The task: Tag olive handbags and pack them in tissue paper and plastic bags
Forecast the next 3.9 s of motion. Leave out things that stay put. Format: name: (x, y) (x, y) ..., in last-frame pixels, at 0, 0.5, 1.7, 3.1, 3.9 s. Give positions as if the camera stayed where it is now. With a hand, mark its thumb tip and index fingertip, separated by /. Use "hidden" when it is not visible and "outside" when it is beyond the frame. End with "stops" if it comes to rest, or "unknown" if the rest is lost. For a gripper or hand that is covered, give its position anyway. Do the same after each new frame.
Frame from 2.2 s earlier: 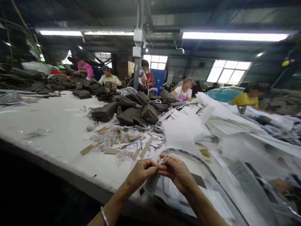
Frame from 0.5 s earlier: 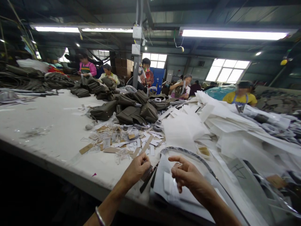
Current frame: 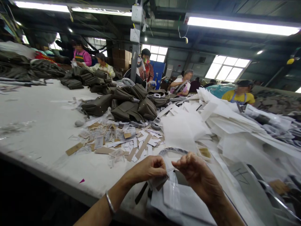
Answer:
hang tag with string: (159, 181) hidden (160, 154) (159, 153) (157, 154)
tissue-wrapped olive handbag with strap: (186, 200) (184, 187) (183, 185) (180, 181) (180, 182)
left hand: (165, 170)/(163, 170) (155, 162)/(160, 163) (159, 155)/(161, 151) (157, 145)/(155, 149) (156, 147)/(155, 148)
right hand: (193, 155)/(189, 163) (169, 158)/(173, 161) (164, 158)/(161, 159) (162, 151)/(159, 147) (153, 149)/(158, 152)

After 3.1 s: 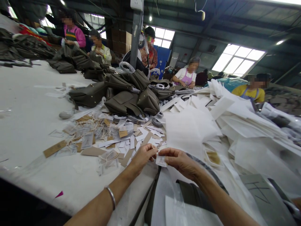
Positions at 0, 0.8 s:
right hand: (165, 161)/(161, 153) (154, 154)/(160, 157)

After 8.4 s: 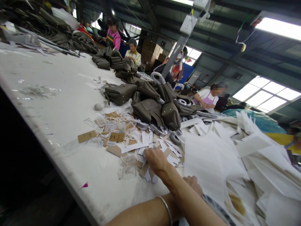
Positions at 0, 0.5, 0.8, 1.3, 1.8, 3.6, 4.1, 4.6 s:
small cardboard strip: hidden (151, 150) (168, 146) (233, 209) outside hidden (212, 186) (222, 197)
right hand: (150, 155)/(147, 156) (158, 149)/(152, 149) (179, 155)/(173, 149) outside outside (222, 211)/(216, 201) (221, 213)/(213, 212) (220, 217)/(211, 200)

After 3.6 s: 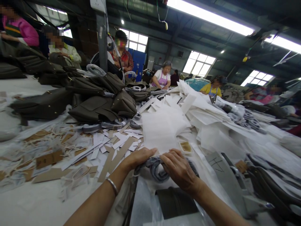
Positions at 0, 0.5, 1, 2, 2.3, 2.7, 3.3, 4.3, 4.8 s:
tissue-wrapped olive handbag with strap: (172, 202) (172, 207) (173, 207) (173, 207) (173, 207) (174, 208) (173, 211) (174, 211) (174, 207)
small cardboard strip: hidden (158, 149) (164, 152) (164, 164) (164, 172) (167, 173) (167, 168) (161, 159) (160, 158)
left hand: (158, 148)/(153, 162) (158, 159)/(152, 161) (162, 160)/(159, 163) (161, 169)/(160, 167) (161, 170)/(161, 166) (164, 162)/(161, 163) (164, 162)/(161, 160) stops
right hand: (165, 162)/(159, 159) (162, 166)/(158, 169) (161, 169)/(159, 160) (165, 161)/(161, 165) (164, 165)/(160, 168) (171, 167)/(162, 166) (164, 163)/(164, 170) (171, 179)/(175, 183) (264, 187)/(263, 189)

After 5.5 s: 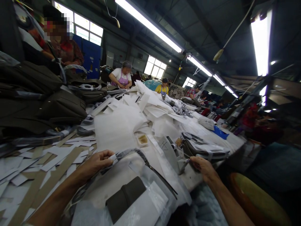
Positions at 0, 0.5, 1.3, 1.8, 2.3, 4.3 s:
tissue-wrapped olive handbag with strap: (127, 198) (126, 200) (122, 202) (125, 201) (125, 202) (127, 218)
piece of clear tape: (187, 161) (185, 169) (115, 159) (119, 158) hidden hidden
left hand: (116, 160)/(115, 159) (115, 163)/(115, 160) (117, 163)/(115, 156) (116, 165)/(116, 155) (115, 168)/(119, 154) (112, 162)/(112, 149)
right hand: (190, 159)/(190, 161) (187, 167)/(186, 166) (113, 160)/(119, 146) (116, 159)/(123, 150) (118, 164)/(113, 160) outside

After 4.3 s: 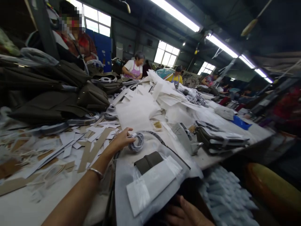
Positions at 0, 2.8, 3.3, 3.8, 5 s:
tissue-wrapped olive handbag with strap: (150, 176) hidden hidden hidden (248, 138)
olive handbag with metal clasp: (93, 97) (86, 99) (97, 92) (117, 66) (171, 190)
right hand: (184, 192)/(166, 192) (81, 94)/(95, 97) (101, 83)/(106, 86) (132, 45)/(134, 56) unknown

